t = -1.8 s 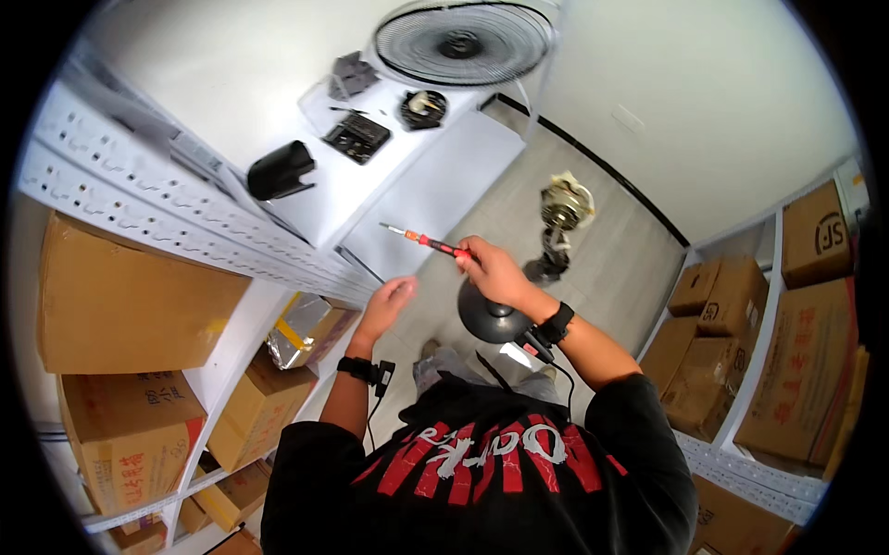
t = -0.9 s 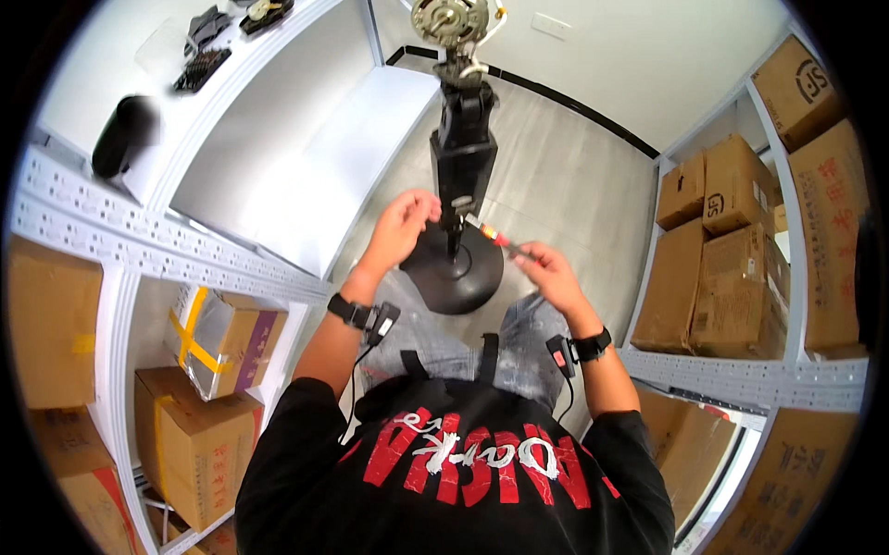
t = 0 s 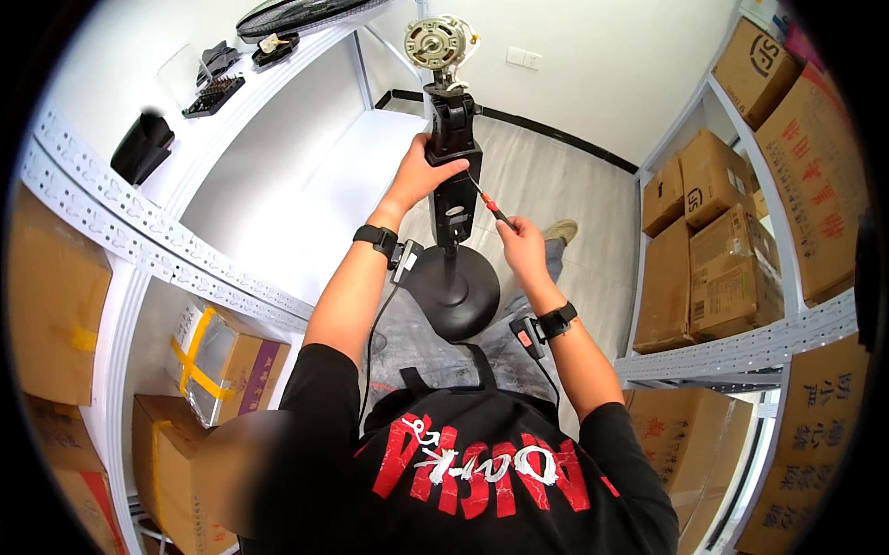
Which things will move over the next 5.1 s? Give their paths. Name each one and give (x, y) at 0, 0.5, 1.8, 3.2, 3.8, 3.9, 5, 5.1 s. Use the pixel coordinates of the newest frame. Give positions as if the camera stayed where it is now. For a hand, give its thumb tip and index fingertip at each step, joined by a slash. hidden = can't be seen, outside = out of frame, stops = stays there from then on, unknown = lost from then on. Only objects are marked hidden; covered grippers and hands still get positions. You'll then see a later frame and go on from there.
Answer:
red and black screwdriver: (495, 208) (519, 209) (496, 165) stops
left hand: (463, 160)/(438, 139) (469, 165)/(448, 130) (461, 131)/(450, 123) stops
right hand: (499, 219)/(502, 227) (530, 230)/(535, 224) (504, 175)/(506, 187) (499, 175)/(508, 175) (502, 182)/(509, 189) (504, 185)/(510, 191) (499, 177)/(501, 168) (499, 178)/(501, 169)

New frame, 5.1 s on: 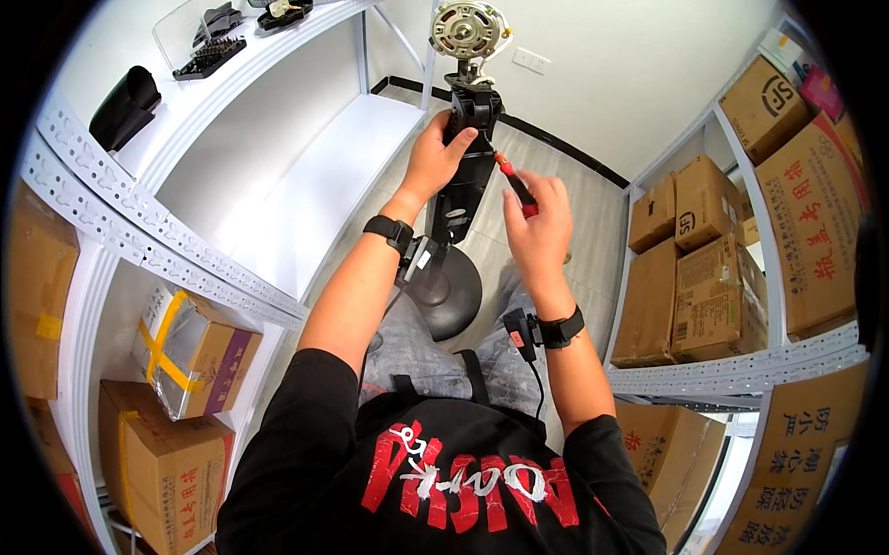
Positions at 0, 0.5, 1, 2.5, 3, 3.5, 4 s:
red and black screwdriver: (510, 172) (509, 173) (510, 173) (526, 187) (512, 196) (507, 196) (496, 186)
black pedestal fan stand with exposed motor: (461, 187) (461, 187) (461, 186) (441, 147) (442, 135) (448, 136) (450, 141)
right hand: (517, 186)/(518, 177) (515, 191)/(516, 183) (518, 196)/(523, 180) (531, 211)/(535, 195) (520, 222)/(524, 204) (515, 219)/(519, 202) (505, 207)/(511, 194)

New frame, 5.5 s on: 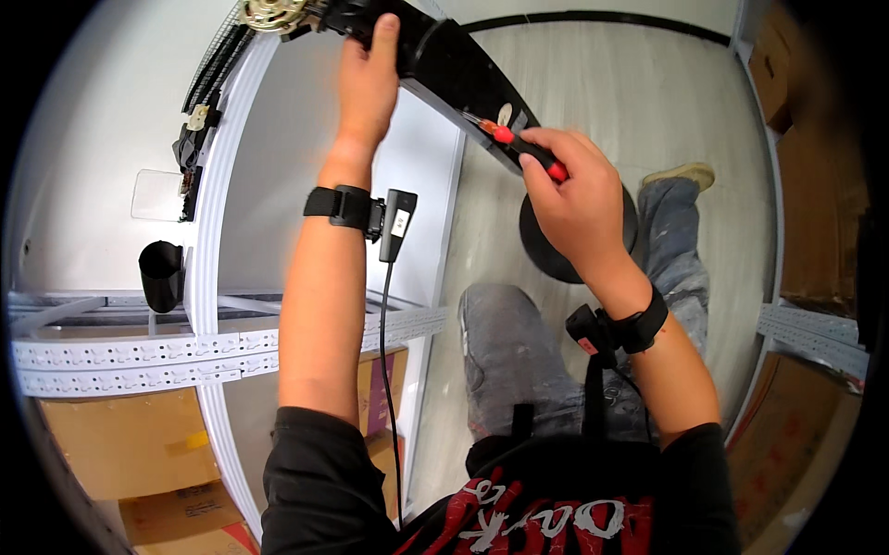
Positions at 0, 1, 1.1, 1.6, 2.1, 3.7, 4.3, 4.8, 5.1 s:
red and black screwdriver: (508, 137) (529, 166) (523, 169) (527, 165) (533, 175) (527, 181) (514, 179) (525, 167) (528, 173)
black pedestal fan stand with exposed motor: (475, 90) (486, 117) (480, 122) (494, 120) stops
left hand: (384, 20)/(393, 35) (444, 60)/(422, 46) (437, 64)/(422, 48) (491, 69)/(455, 43) (495, 70)/(464, 46) stops
right hand: (533, 160)/(532, 141) (546, 183)/(550, 189) (544, 180)/(540, 198) (553, 174)/(544, 203) (540, 185)/(547, 196) (541, 188)/(531, 205) (526, 192)/(523, 195) (533, 180)/(538, 174) (545, 175)/(533, 194)

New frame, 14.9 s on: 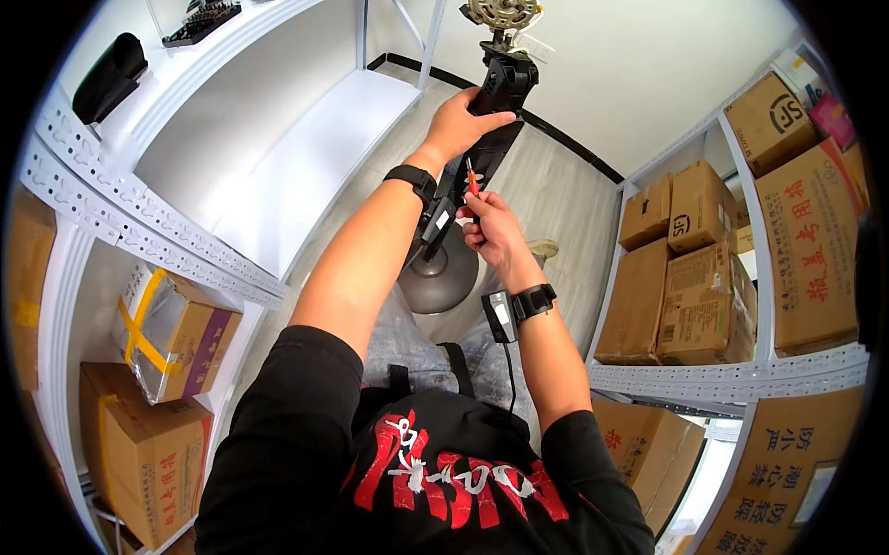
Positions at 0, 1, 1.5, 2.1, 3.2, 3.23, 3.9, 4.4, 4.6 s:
right hand: (475, 192)/(466, 202) (470, 197)/(470, 199) (469, 194)/(467, 201) (469, 199)/(472, 192) (475, 197)/(475, 202) (475, 197)/(476, 202) (477, 197)/(478, 196) (478, 196)/(482, 190) (466, 204)/(467, 203)

